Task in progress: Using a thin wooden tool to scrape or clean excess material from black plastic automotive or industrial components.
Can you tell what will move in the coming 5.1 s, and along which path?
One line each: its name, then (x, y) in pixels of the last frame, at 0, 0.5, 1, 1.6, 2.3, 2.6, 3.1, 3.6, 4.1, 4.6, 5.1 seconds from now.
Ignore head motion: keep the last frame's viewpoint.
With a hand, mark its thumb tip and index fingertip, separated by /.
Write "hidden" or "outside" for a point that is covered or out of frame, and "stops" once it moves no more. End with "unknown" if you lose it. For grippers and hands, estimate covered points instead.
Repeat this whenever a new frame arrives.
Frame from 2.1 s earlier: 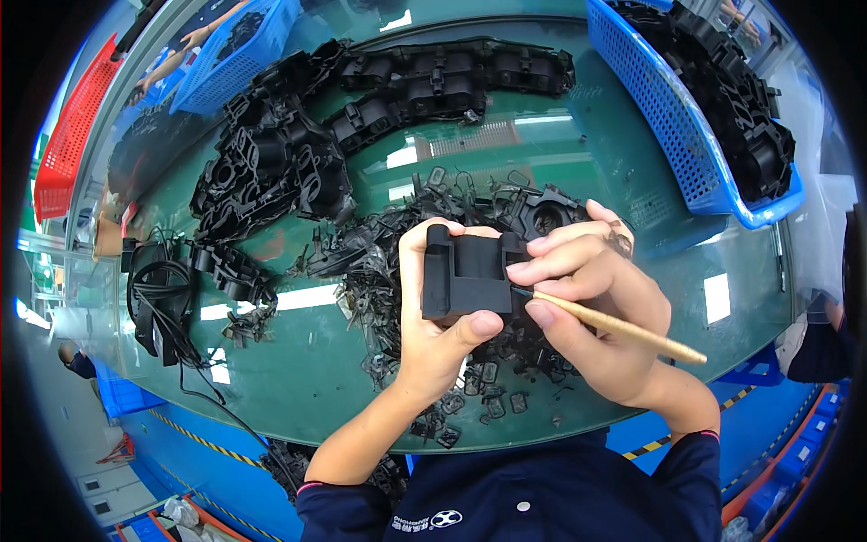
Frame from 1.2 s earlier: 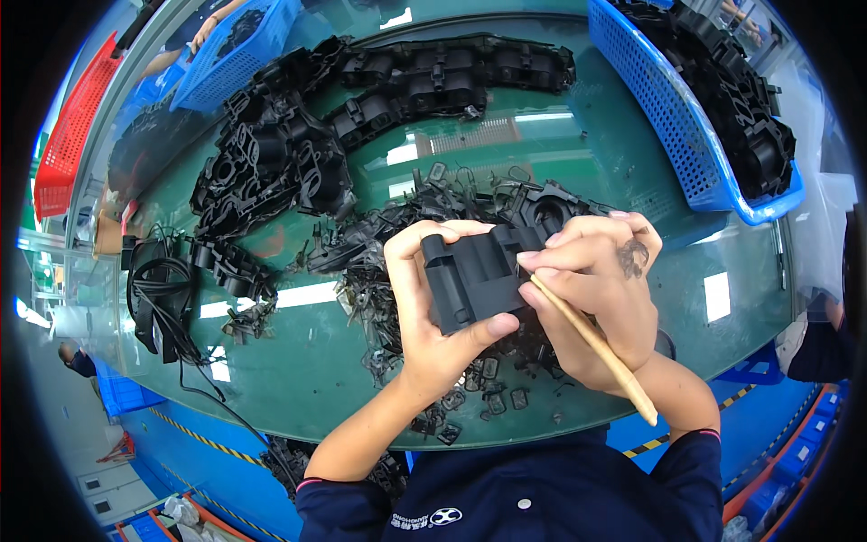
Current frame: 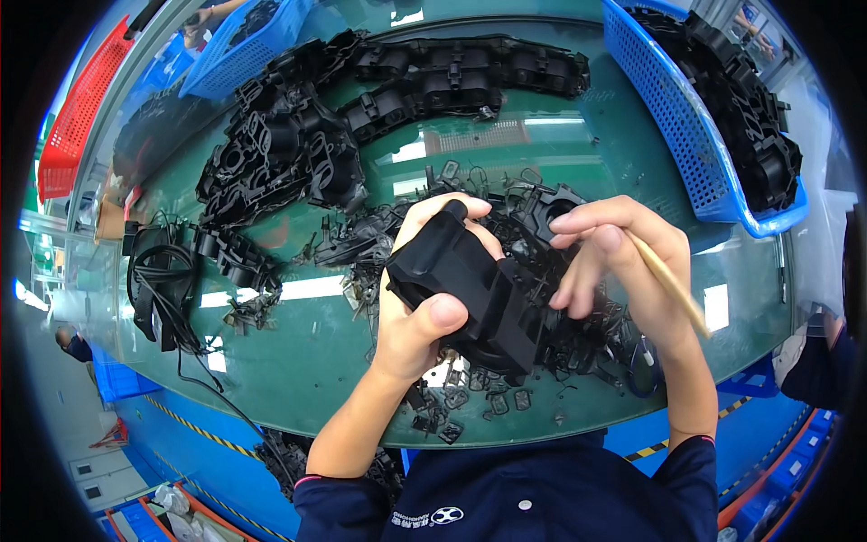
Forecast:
black plastic twin-bore housing: (467, 289) (472, 292) (479, 289) (480, 296) (479, 294) (496, 287) (493, 282) (490, 279) (493, 285) (496, 290) (499, 300)
wooden-handled scraping knife: (664, 276) (601, 307) (591, 314) (606, 300) (671, 307) (639, 307) (627, 344) (602, 372) (631, 312) (630, 325) (622, 355)
left hand: (463, 307)/(467, 200) (494, 339)/(460, 203) (522, 350)/(478, 218) (491, 331)/(474, 213) (513, 337)/(484, 213) (531, 331)/(516, 220) (523, 317)/(514, 215) (519, 309)/(506, 214) (525, 326)/(511, 225) (523, 335)/(521, 236) (520, 340)/(530, 250)
right hand: (591, 231)/(562, 231) (537, 299)/(540, 282) (547, 300)/(544, 288) (549, 285)/(543, 274) (611, 271)/(566, 250) (577, 281)/(562, 240) (552, 334)/(557, 321) (544, 328)/(544, 316) (559, 306)/(565, 294) (561, 329)/(568, 316) (550, 329)/(558, 322)

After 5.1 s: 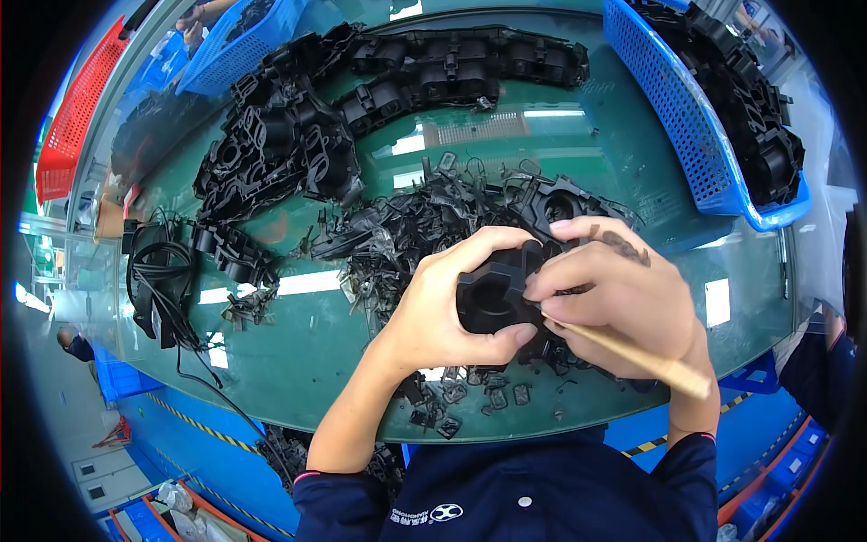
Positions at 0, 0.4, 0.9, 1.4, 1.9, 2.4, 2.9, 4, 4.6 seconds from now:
black plastic twin-bore housing: (497, 293) (485, 286) (467, 261) (485, 253) (461, 244) (474, 248) (457, 240) (469, 243) (475, 246)
wooden-handled scraping knife: (623, 350) (667, 263) (610, 331) (603, 342) (579, 355) (609, 325) (579, 358) (614, 340) (611, 333)
left hand: (519, 333)/(529, 242) (505, 303)/(507, 219) (415, 213)/(482, 181) (440, 225)/(497, 204) (449, 235)/(496, 226) (445, 233)/(490, 202) (450, 238)/(492, 216) (471, 251)/(493, 213) (456, 244)/(507, 229)
right hand: (549, 323)/(557, 315) (590, 241)/(602, 228) (534, 338)/(537, 319) (536, 330)/(537, 309) (529, 312)/(524, 295) (536, 320)/(540, 303) (529, 308)/(532, 296) (540, 323)/(546, 303) (536, 304)/(538, 293)

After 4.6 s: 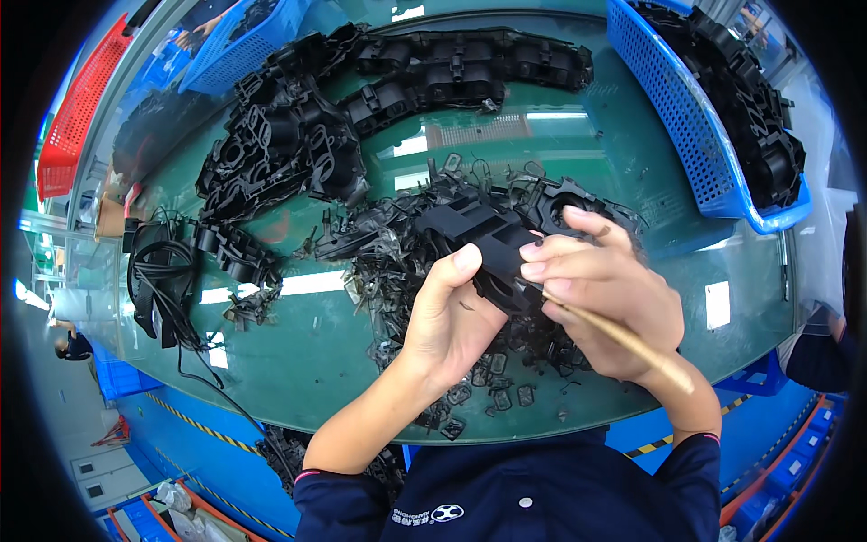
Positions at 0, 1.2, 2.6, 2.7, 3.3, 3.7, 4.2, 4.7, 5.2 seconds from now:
black plastic twin-bore housing: (481, 248) (486, 234) (494, 283) (490, 286) (489, 269) (486, 268) (495, 267) (465, 258) (487, 292)
wooden-handled scraping knife: (616, 335) (659, 298) (621, 365) (635, 354) (641, 330) (605, 354) (642, 315) (659, 262) (640, 267)
left hand: (463, 245)/(513, 231) (468, 264)/(454, 188) (525, 344)/(528, 249) (522, 348)/(526, 249) (524, 306)/(481, 209) (518, 289)/(475, 214) (534, 290)/(479, 222) (528, 290)/(452, 205) (402, 218)/(529, 233)
right hand: (543, 306)/(546, 294) (576, 293)/(595, 278) (544, 329)/(550, 314) (544, 332)/(556, 320) (556, 317)/(570, 299) (552, 303)/(556, 295) (575, 275)/(586, 262) (597, 241)/(592, 223) (574, 239)/(578, 234)

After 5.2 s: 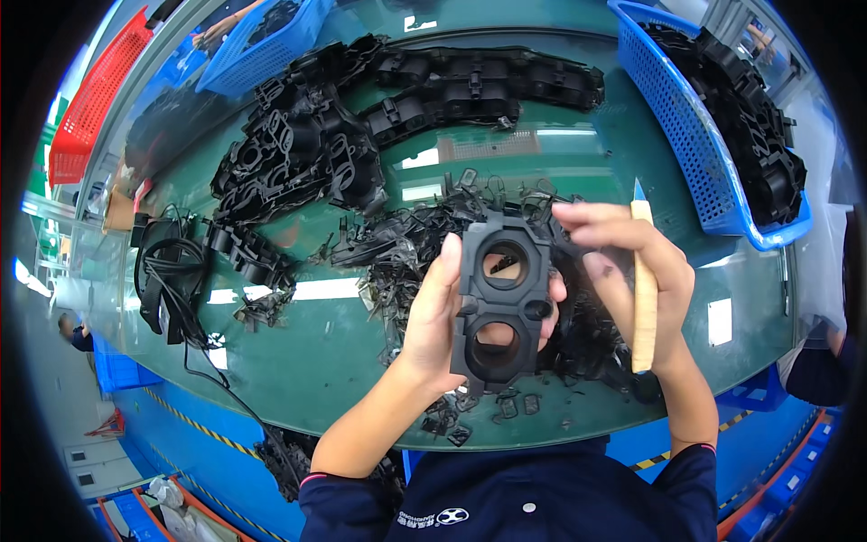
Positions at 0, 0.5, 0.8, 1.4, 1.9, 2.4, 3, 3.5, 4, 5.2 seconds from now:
black plastic twin-bore housing: (501, 301) (504, 325) (519, 312) (507, 305) (438, 283) (482, 302) (489, 317) (495, 320) (505, 327) (486, 314)
wooden-handled scraping knife: (643, 280) (630, 301) (635, 296) (668, 286) (662, 338) (681, 351) (614, 354) (611, 366) (673, 253) (607, 380)
left hand: (423, 229)/(541, 247) (436, 313)/(523, 250) (506, 312)/(522, 241) (443, 284)/(510, 221) (353, 235)/(447, 200) (443, 226)/(527, 226) (485, 242)/(541, 275) (492, 247)/(540, 289) (503, 250)/(560, 283) (452, 241)/(497, 222)
right hand: (583, 253)/(587, 249) (567, 298)/(574, 279) (565, 293)/(569, 278) (628, 233)/(604, 233) (609, 364)/(618, 347) (640, 337)/(577, 273) (552, 334)/(560, 323) (549, 327)/(554, 312) (648, 234)/(641, 232) (553, 351)/(548, 335)

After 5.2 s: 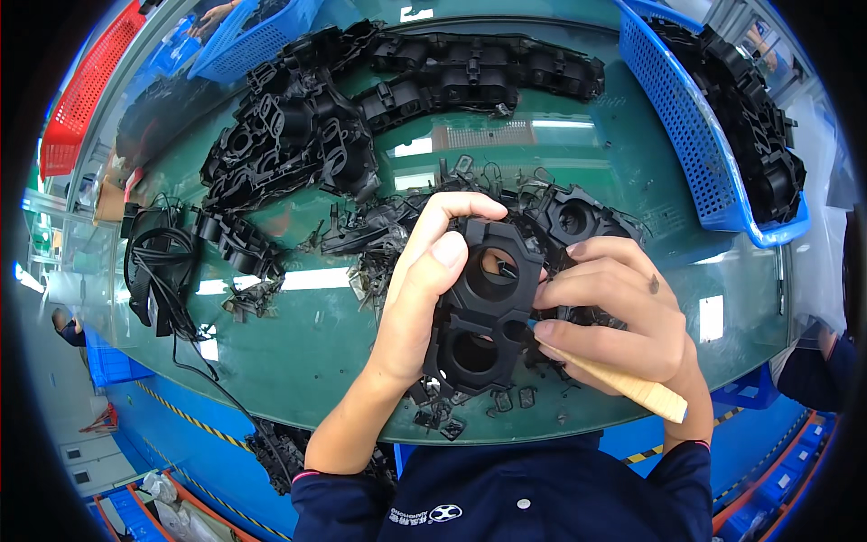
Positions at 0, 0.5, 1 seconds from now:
black plastic twin-bore housing: (485, 305) (483, 300) (476, 287)
wooden-handled scraping knife: (610, 375) (580, 384) (584, 364)
left hand: (451, 226)/(496, 209) (457, 223)/(488, 219) (442, 210)/(494, 213)
right hand: (553, 345)/(550, 328) (539, 331)/(552, 340) (535, 312)/(542, 310)

